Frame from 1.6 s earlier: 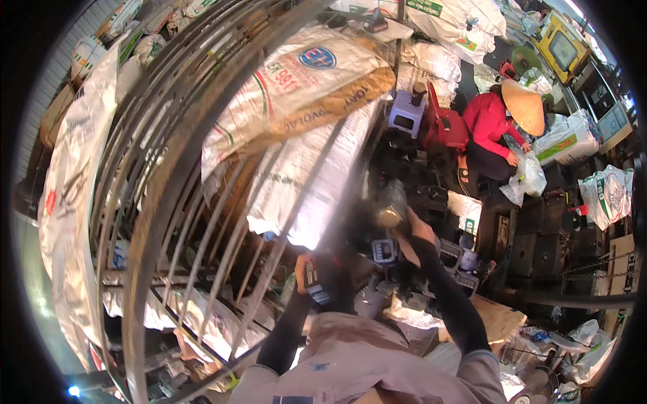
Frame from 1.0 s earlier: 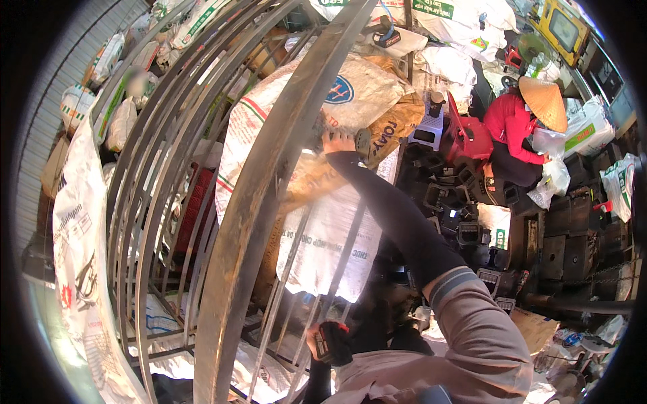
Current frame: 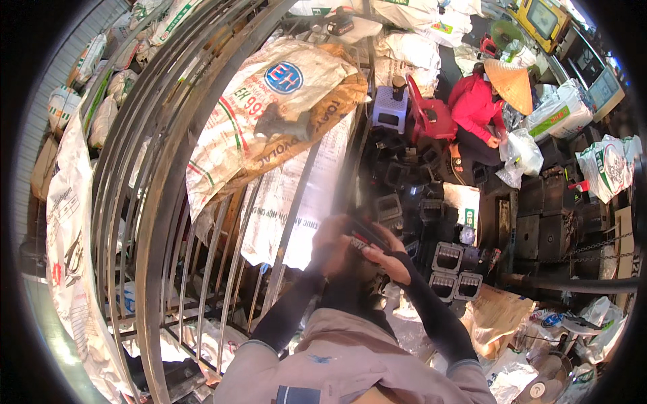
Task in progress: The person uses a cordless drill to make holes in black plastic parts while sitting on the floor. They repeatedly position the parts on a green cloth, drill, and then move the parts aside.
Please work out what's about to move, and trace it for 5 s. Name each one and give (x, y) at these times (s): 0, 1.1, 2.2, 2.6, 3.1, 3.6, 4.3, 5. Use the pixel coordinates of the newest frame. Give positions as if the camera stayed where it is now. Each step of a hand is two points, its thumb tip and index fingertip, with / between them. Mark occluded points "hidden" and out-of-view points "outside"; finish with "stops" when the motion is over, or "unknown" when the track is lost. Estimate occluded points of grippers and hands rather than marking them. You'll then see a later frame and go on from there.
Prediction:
black and red battery pack: (364, 237) (311, 105) stops
black cordless drill with red ring: (338, 24) (338, 24) (347, 28) (347, 36) (340, 23) (359, 25) (446, 229) (438, 279)
left hand: (344, 230)/(341, 219) outside (288, 17)/outside (273, 18)/(267, 3) (269, 20)/(264, 9) (288, 11)/outside (337, 47)/(323, 46) (314, 90)/(313, 95)
right hand: (364, 248)/(370, 221) (335, 106)/(335, 94) (319, 24)/(321, 21) (320, 17)/(332, 15) (330, 15)/(332, 14) (361, 39)/(368, 38) (429, 249)/(429, 248) (424, 296)/(427, 288)

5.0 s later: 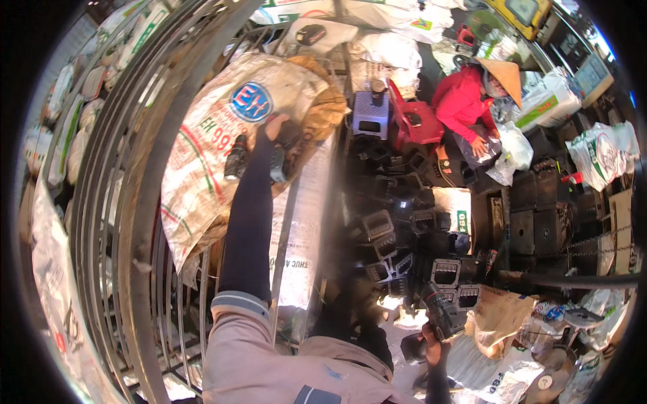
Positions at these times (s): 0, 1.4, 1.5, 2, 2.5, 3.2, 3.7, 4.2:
black and red battery pack: (288, 134) (432, 354) (438, 355) (452, 358) (449, 378) (450, 387) (451, 390) (445, 391)
black cordless drill with red ring: (439, 315) outside outside outside hidden outside outside outside
left hand: (287, 114)/(287, 119) (423, 345)/(450, 344) (429, 348)/(453, 341) (446, 360)/(460, 343) (445, 381)/(456, 353) (382, 332)/(383, 328) (472, 359)/(473, 355) (497, 371)/(492, 370)
right hand: (426, 329)/(428, 320) outside/(491, 387) outside/(501, 381) (512, 394)/(528, 366) (506, 395)/(513, 369) (483, 398)/(487, 381) outside/(479, 385) outside/(475, 388)

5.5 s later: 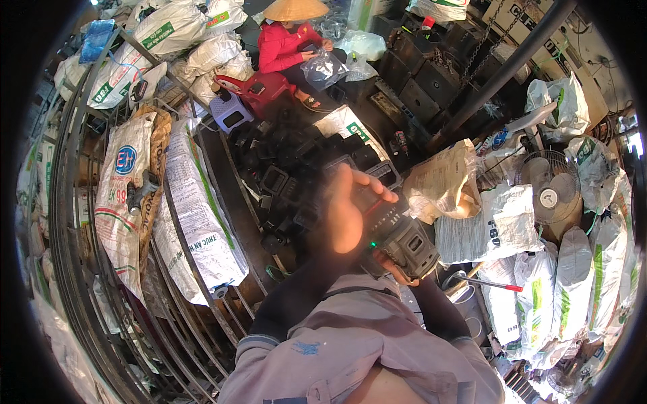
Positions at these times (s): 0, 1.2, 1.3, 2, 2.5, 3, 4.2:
black cordless drill with red ring: (399, 234) (375, 254) (376, 256) (422, 319) (472, 380) (496, 387) outside
left hand: (341, 166)/(368, 186) (381, 188)/(379, 194) (381, 192)/(383, 190) (433, 301)/(441, 303) (485, 364)/(491, 369) (507, 378)/(510, 382) outside
right hand: (394, 253)/(382, 238) (373, 246)/(375, 243) (383, 245)/(382, 245) (407, 325)/(421, 313) (465, 375)/(477, 371) (491, 382)/(494, 382) outside

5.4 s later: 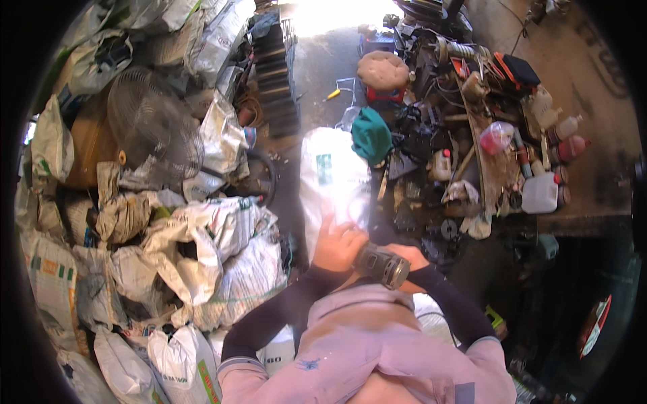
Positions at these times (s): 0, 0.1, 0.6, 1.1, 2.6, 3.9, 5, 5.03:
black cordless drill with red ring: (380, 265) (392, 242) (440, 156) (391, 72) outside outside (341, 24) (339, 28)
left hand: (360, 256)/(364, 245) (375, 229)/(380, 216) (414, 143)/(419, 127) (370, 55)/(371, 50) outside unknown
right hand: (382, 278)/(378, 261) (397, 249)/(391, 231) (445, 156)/(437, 136) (387, 75)/(384, 66) outside outside (346, 15)/(336, 21) (344, 18)/(334, 24)

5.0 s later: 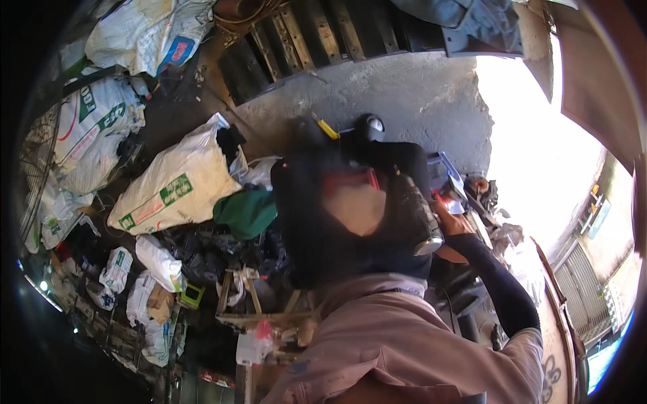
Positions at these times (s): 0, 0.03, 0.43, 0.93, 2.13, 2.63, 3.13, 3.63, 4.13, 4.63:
black and red battery pack: hidden hidden (454, 177) (446, 194) (411, 240) stops
black cordless drill with red ring: (417, 214) (413, 201) (391, 165) (384, 186) (366, 237) stops
green cloth: (246, 212) (246, 212) (246, 212) (248, 209) (219, 187) (260, 91) (315, 70) (305, 60) (324, 72) (353, 40)
left hand: (307, 288)/(303, 287) (308, 283)/(305, 282) (317, 250)/(314, 250) (322, 250)/(319, 250) (205, 293)/(203, 280) (239, 217)/(203, 197) (266, 197)/(264, 183) (201, 230)/(182, 220) (187, 207)/(177, 206) (113, 191)/(95, 168)
right hand: (430, 242)/(430, 205) (428, 229)/(429, 193) (413, 182)/(405, 154) (408, 190)/(405, 167) (309, 233)/(293, 220) (280, 196)/(279, 188) (340, 126)/(342, 108) (376, 94)/(381, 81) (499, 132)/(506, 113) (548, 197)/(551, 180)

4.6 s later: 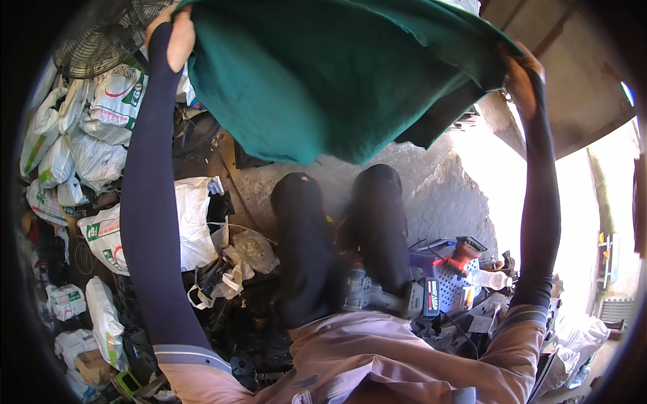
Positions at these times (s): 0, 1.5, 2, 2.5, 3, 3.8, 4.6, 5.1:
black and red battery pack: (429, 297) (429, 297) (429, 299) (430, 301) (430, 303) (465, 328) (414, 310) (414, 310)
black cordless drill with red ring: (362, 288) (362, 288) (365, 293) (368, 298) (371, 303) (445, 280) (357, 283) (357, 283)
green cloth: (339, 76) (334, 227) (331, 263) (332, 247) (327, 243) (328, 251) (310, 237) (310, 237)
black plastic part: hidden hidden hidden hidden hidden hidden (214, 273) (223, 199)
left hand: (181, 10)/(179, 9) (308, 314)/(304, 309) (300, 337)/(298, 336) (347, 330)/(342, 315) (354, 279)/(355, 275) (375, 327)/(376, 318) (197, 276)/(200, 287) (202, 211)/(193, 201)
right hand: (502, 47)/(496, 45) (419, 253)/(420, 247) (435, 296)/(435, 294) (405, 322)/(403, 316) (385, 315)/(377, 291) (422, 306)/(408, 276) (360, 240)/(352, 218) (300, 203)/(302, 166)

